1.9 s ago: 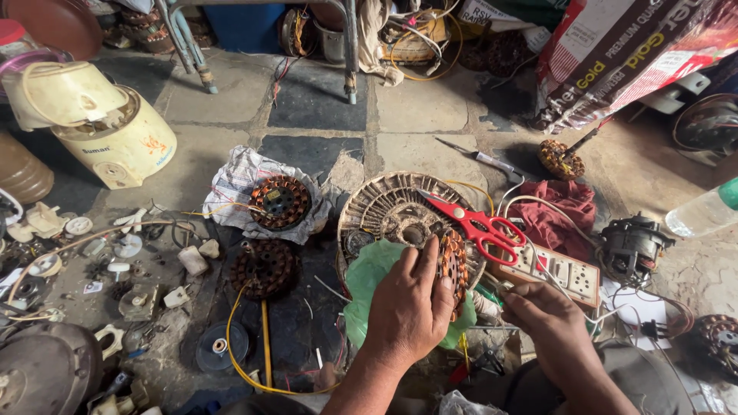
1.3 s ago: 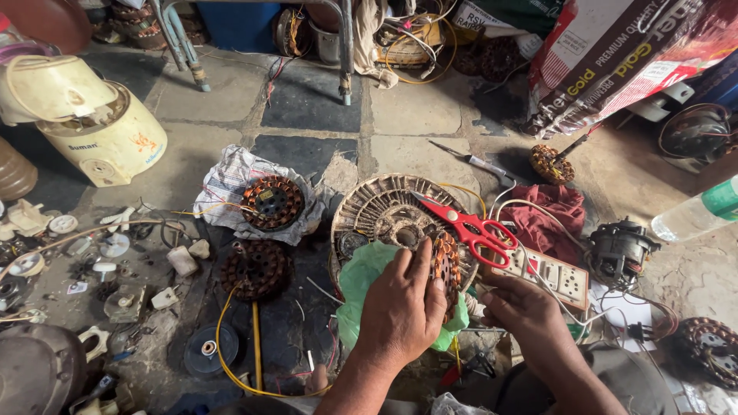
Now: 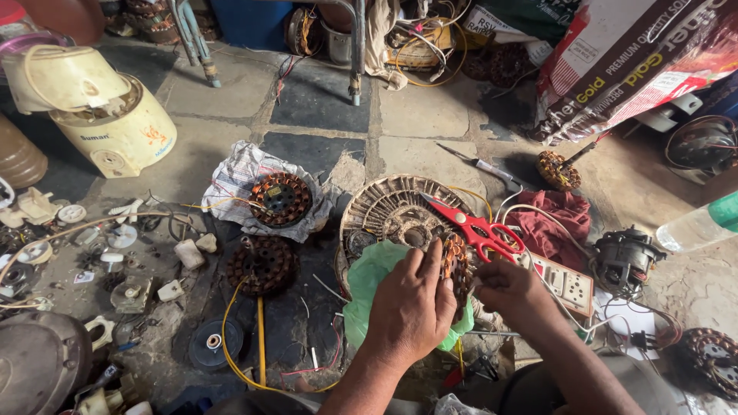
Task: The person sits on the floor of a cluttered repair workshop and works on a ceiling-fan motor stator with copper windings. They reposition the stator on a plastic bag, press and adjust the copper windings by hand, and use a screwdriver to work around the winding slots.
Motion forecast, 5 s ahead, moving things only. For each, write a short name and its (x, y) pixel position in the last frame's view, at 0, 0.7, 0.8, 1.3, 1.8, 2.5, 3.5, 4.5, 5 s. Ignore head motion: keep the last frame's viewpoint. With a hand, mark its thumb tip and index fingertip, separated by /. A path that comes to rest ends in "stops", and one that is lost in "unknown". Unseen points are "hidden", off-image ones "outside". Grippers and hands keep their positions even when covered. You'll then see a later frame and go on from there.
copper-wound fan stator: (454, 270) (454, 271) (456, 270) (451, 273) (451, 279) (431, 276) stops
left hand: (448, 284)/(432, 241) (449, 283)/(435, 242) (452, 282)/(437, 240) (445, 284)/(430, 242) (444, 283)/(428, 243) (416, 269)/(402, 243) (424, 277)/(411, 246) stops
right hand: (479, 288)/(478, 275) (509, 281)/(510, 272) (513, 292)/(513, 286) (482, 311)/(483, 292) (500, 315)/(497, 315) (530, 323)/(523, 316) (485, 324)/(474, 319) (467, 318)/(461, 318) (457, 322)/(452, 319)

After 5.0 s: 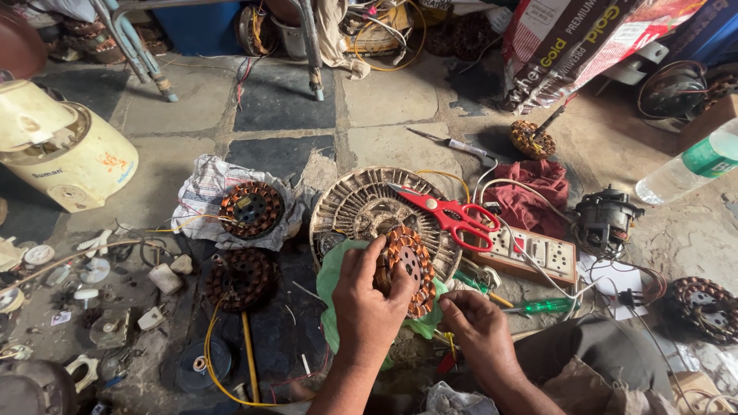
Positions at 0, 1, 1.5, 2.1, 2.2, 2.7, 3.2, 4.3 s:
left hand: (397, 267)/(380, 238) (398, 267)/(383, 237) (370, 253)/(360, 236) (384, 252)/(372, 232) (387, 251)/(374, 231) (406, 252)/(386, 230) (407, 254)/(390, 228) (384, 251)/(371, 232)
right hand: (445, 305)/(441, 302) (456, 298)/(455, 301) (496, 298)/(494, 284) (433, 286)/(423, 269) (453, 270)/(447, 252) (439, 304)/(438, 289) (467, 307)/(466, 294) (444, 297)/(439, 290)

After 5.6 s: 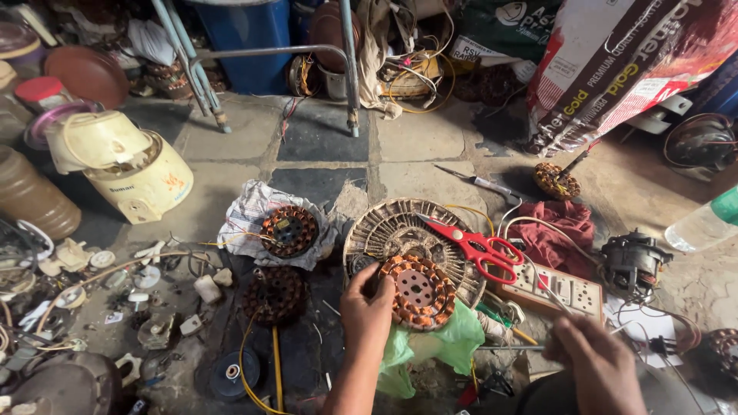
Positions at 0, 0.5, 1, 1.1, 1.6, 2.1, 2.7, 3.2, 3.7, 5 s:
copper-wound fan stator: (416, 290) (405, 292) (399, 292) (399, 292) (402, 291) (405, 291) (406, 293) (406, 289) (407, 287) (419, 284)
green plastic bag: (424, 341) (424, 341) (424, 341) (424, 341) (409, 344) (428, 336) (411, 342) (412, 338) (418, 334) (424, 331)
left hand: (389, 278)/(378, 266) (393, 315)/(387, 296) (394, 304)/(388, 303) (405, 315)/(390, 300) (364, 287)/(358, 286) (415, 323)/(408, 316) (369, 293)/(358, 277) (367, 299)/(361, 279) (372, 294)/(367, 278) (387, 292)/(383, 283)
right hand: (565, 326)/(558, 319) (531, 343)/(518, 340) (519, 341)/(506, 337) (518, 341)/(506, 337) (516, 340)/(506, 334) (508, 342)/(503, 339) (509, 345)/(505, 339) (512, 340)/(506, 336) (505, 338)/(499, 333) (481, 275)/(482, 268)

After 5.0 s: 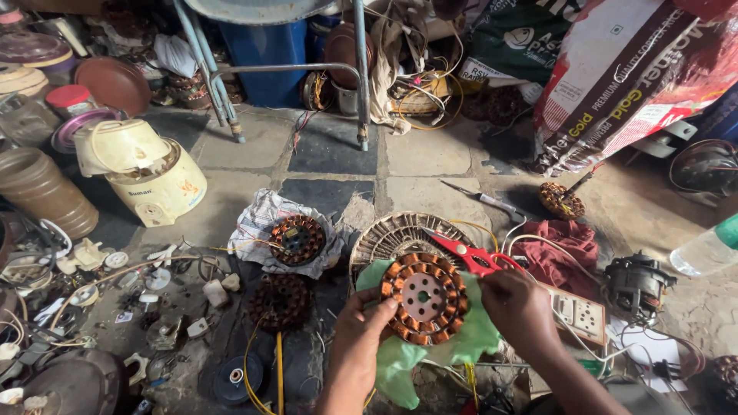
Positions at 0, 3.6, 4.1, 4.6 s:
green plastic bag: (427, 345) (448, 344) stops
left hand: (392, 304)/(388, 295) (358, 314)/(341, 293) (399, 245)/(391, 239) (326, 331)/(310, 351)

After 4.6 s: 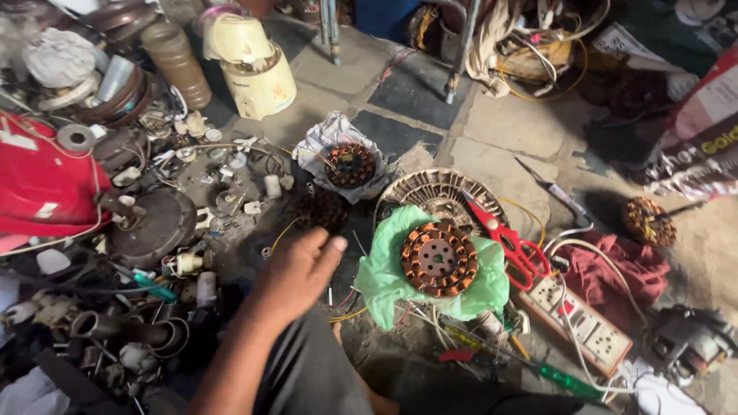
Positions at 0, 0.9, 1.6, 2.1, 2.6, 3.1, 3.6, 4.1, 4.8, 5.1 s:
copper-wound fan stator: (438, 259) (443, 259) (443, 264) (448, 261) (448, 253) (445, 253) (450, 257) (454, 263) (445, 266) (444, 267)
green plastic bag: (415, 288) (415, 288) (441, 283) (450, 269) (471, 244) stops
left hand: (340, 242)/(324, 253) (431, 238)/(433, 211) (417, 242)/(408, 233) (419, 290)/(407, 266) (474, 305)/(466, 267) (473, 295)/(464, 283) (451, 305)/(450, 221) (466, 301)/(451, 226) (483, 302)/(474, 279) (486, 285)/(484, 269)
right hand: (669, 398)/(680, 383) (523, 378)/(524, 363) (485, 296)/(488, 297) (539, 265)/(542, 255) (580, 401)/(591, 385) (581, 410)/(584, 396) (582, 382)/(584, 367) outside/(583, 398) outside/(586, 399) outside/(585, 402)

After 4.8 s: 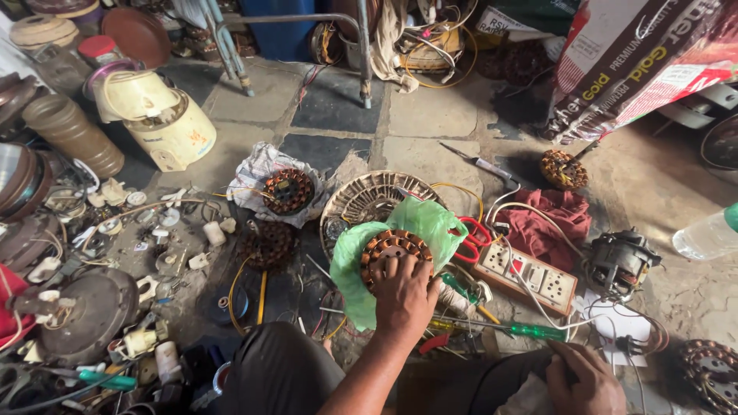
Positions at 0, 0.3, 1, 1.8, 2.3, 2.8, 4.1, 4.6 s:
left hand: (441, 284)/(427, 265) (438, 268)/(433, 254) (428, 266)/(423, 258) (429, 289)/(420, 284) (417, 265)/(410, 264) (404, 312)/(377, 244) (416, 304)/(370, 243) (421, 308)/(369, 246)
right hand: (555, 360)/(552, 341) (558, 364)/(553, 344) (552, 361)/(548, 343) (553, 358)/(550, 339) (549, 338)/(547, 325) (517, 328)/(518, 310) (458, 359)/(454, 342) (457, 358)/(451, 339)

